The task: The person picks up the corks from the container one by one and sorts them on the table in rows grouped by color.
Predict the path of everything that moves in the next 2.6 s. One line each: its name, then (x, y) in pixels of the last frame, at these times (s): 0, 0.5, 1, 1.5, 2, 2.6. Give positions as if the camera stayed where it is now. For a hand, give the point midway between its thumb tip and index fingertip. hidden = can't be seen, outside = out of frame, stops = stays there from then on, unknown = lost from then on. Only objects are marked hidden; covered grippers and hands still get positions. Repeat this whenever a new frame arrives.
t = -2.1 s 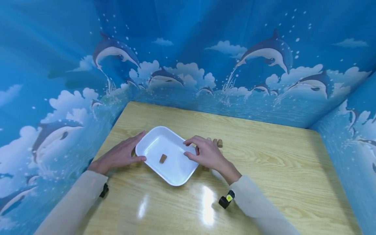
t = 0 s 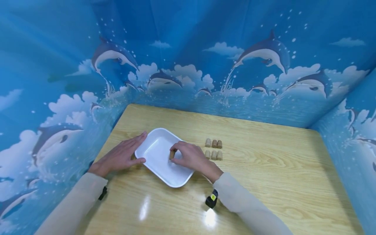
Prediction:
brown cork: (172, 155) (179, 154) (190, 152) (203, 151) (210, 159) (213, 166)
right hand: (170, 156) (177, 155) (188, 153) (201, 153) (209, 160) (212, 166)

